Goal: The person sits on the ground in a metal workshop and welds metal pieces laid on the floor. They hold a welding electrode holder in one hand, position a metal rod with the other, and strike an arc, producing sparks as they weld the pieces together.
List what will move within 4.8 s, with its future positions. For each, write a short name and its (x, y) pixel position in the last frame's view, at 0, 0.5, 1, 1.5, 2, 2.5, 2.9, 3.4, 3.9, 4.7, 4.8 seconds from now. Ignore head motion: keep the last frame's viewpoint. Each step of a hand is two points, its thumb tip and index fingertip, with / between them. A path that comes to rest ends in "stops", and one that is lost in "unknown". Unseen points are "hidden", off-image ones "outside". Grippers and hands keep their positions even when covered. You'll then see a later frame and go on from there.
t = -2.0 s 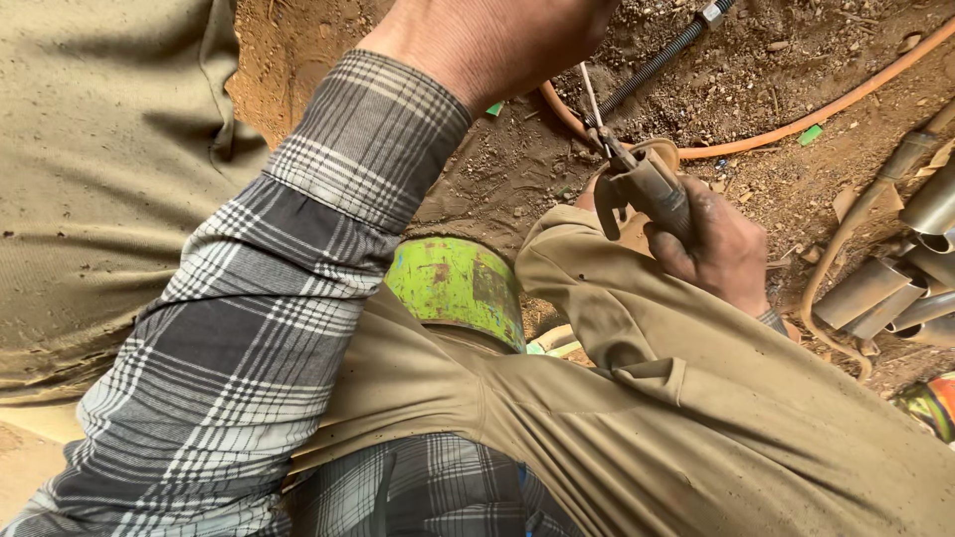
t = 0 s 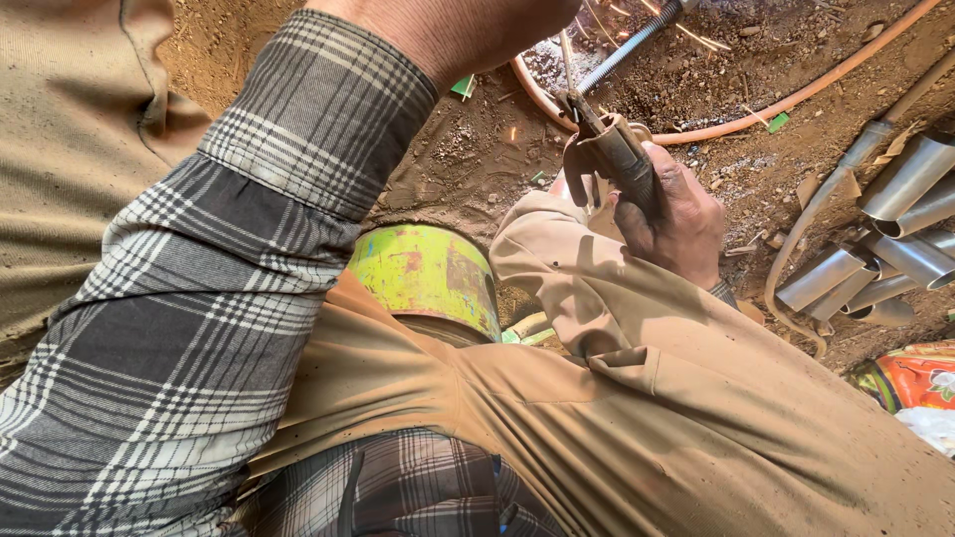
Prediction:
welding electrode holder: (619, 158) (617, 158) (687, 171) (840, 114) (829, 122) (826, 119) (828, 114) stops
metal rod with ribbed end plate: hidden hidden hidden outside (518, 99) (510, 61) (504, 55) (504, 59) (486, 73) stops
right hand: (617, 192)/(641, 140) (619, 195)/(637, 143) (681, 201)/(708, 162) (786, 121)/(842, 110) (761, 147)/(818, 140) (753, 149)/(804, 145) (766, 147)/(810, 146) (884, 251)/(908, 226) (776, 496)/(914, 466) (746, 350)/(854, 243) (715, 390)/(861, 230)

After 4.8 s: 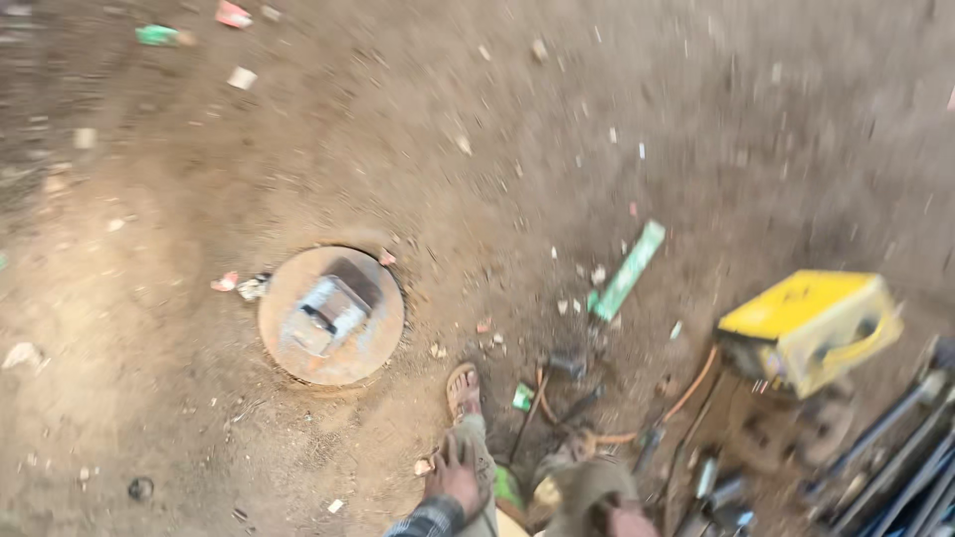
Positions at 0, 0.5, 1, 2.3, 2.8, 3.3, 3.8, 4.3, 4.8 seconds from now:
left hand: (486, 490)/(468, 445) (358, 303)/(327, 302) outside outside outside outside outside outside outside
right hand: (586, 488)/(608, 469) (681, 266)/(695, 269) outside outside outside unknown

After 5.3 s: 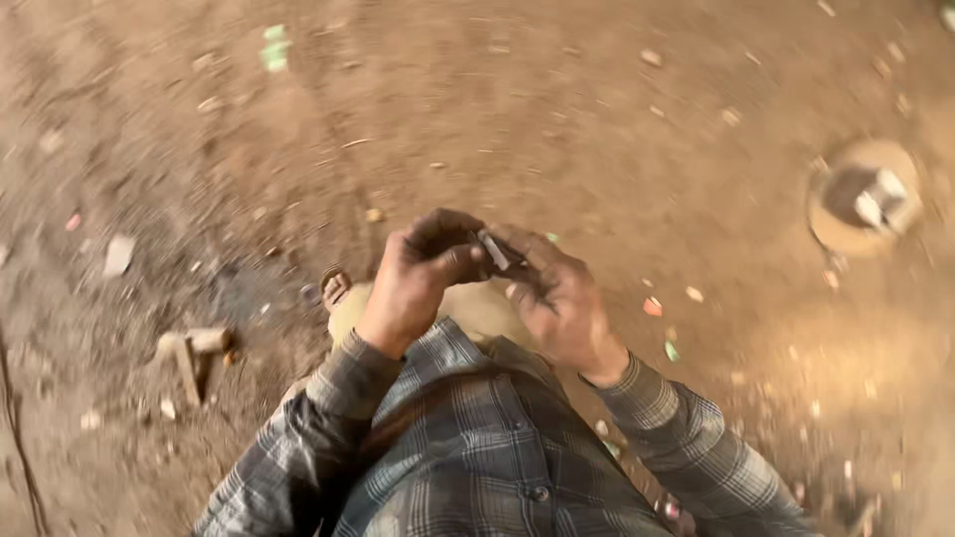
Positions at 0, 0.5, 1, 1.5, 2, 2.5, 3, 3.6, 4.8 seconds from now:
small triangular steel plate: (495, 251) (879, 111) outside hidden hidden hidden outside outside hidden
left hand: (474, 252)/(480, 231) (855, 102)/(847, 106) outside outside outside outside outside outside outside
right hand: (509, 283)/(495, 236) (864, 135)/(875, 111) outside outside outside outside outside outside outside

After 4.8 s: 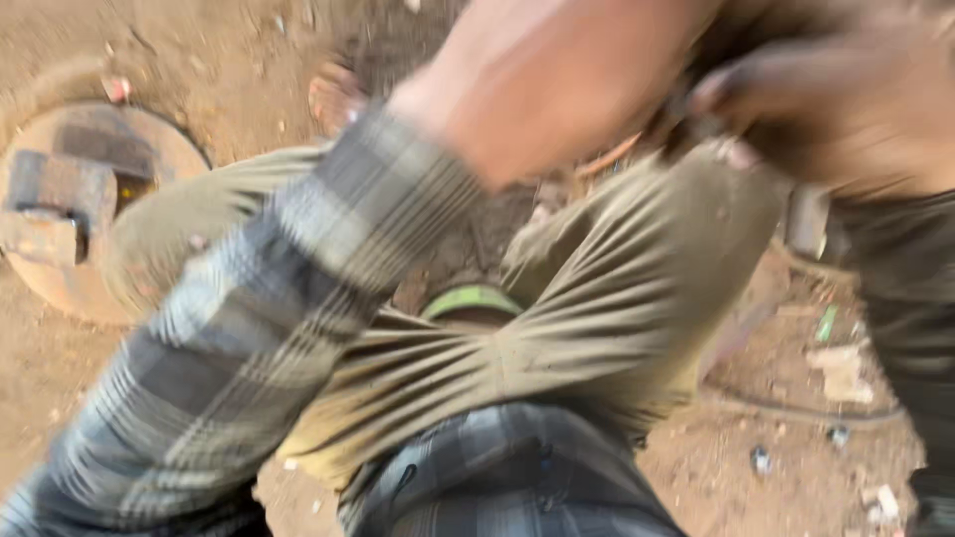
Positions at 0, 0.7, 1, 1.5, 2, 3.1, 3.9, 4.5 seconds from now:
metal rod with ribbed end plate: (463, 165) (463, 165) (466, 159) (468, 161) (468, 159) (469, 160) (472, 172) (471, 188)
small triangular steel plate: hidden (503, 99) (464, 71) (473, 104) (480, 115) (474, 100) (461, 86) (474, 110)
left hand: (644, 57)/(664, 33) (428, 53)/(427, 54) (469, 141)/(453, 131) (472, 145)/(460, 135) (471, 141)/(459, 131) (472, 144)/(461, 136) (472, 168)/(464, 163) (476, 175)/(461, 173)
right hand: (715, 96)/(671, 73) (498, 91)/(502, 76) (453, 40)/(464, 33) (471, 88)/(482, 85) (483, 104)/(493, 102) (471, 89)/(480, 86) (462, 73)/(460, 65) (485, 118)/(487, 106)

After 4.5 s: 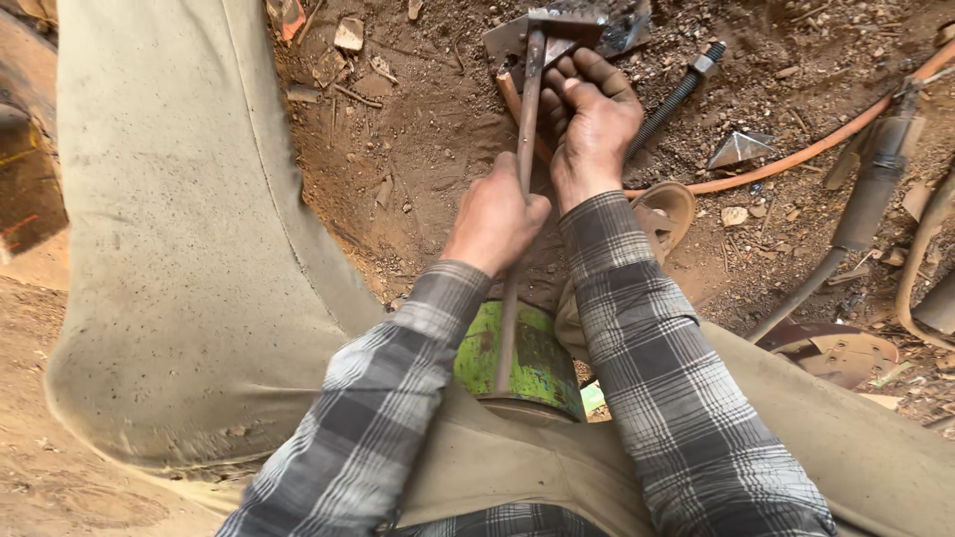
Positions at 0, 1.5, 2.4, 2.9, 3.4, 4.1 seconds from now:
welding electrode holder: (877, 179) (877, 179) (877, 179) (877, 179) (896, 158) (774, 235)
metal rod with ribbed end plate: (522, 182) hidden (697, 87) (531, 80) (581, 66) (580, 106)

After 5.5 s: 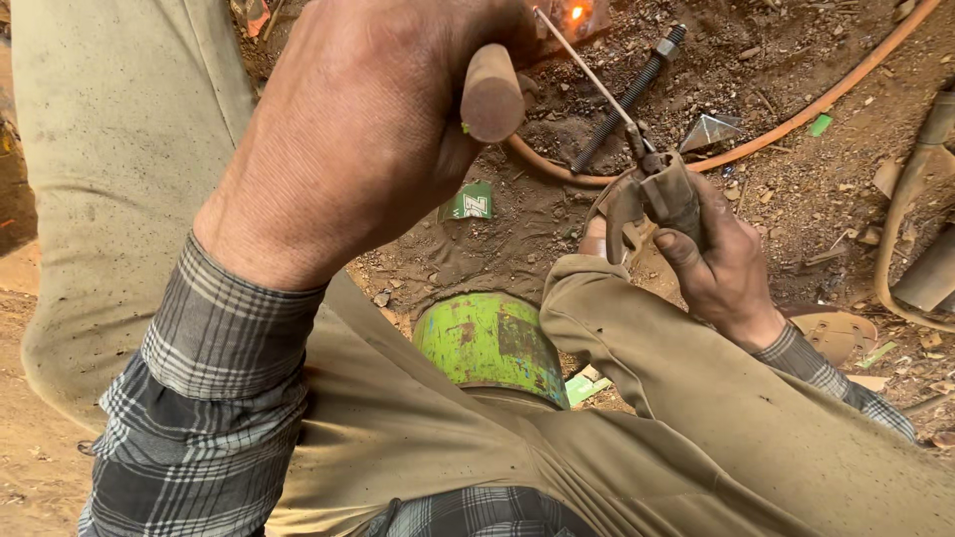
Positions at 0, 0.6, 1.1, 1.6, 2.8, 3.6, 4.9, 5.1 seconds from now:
welding electrode holder: (668, 197) (670, 199) (676, 203) (705, 195) (611, 159) (688, 118) (712, 186) (702, 185)
metal rod with ribbed end plate: (492, 81) (516, 87) (535, 98) (596, 98) outside outside (455, 92) (458, 94)
left hand: (484, 85)/(512, 58) (502, 92)/(536, 55) (492, 93)/(515, 79) (562, 104)/(599, 67) (412, 4)/outside (374, 6)/outside (405, 200)/(400, 199) (411, 202)/(403, 206)
right hand: (658, 236)/(682, 167) (658, 234)/(683, 167) (664, 236)/(691, 170) (687, 237)/(712, 169) (608, 202)/(631, 125) (653, 175)/(678, 122) (689, 233)/(725, 157) (686, 233)/(726, 153)

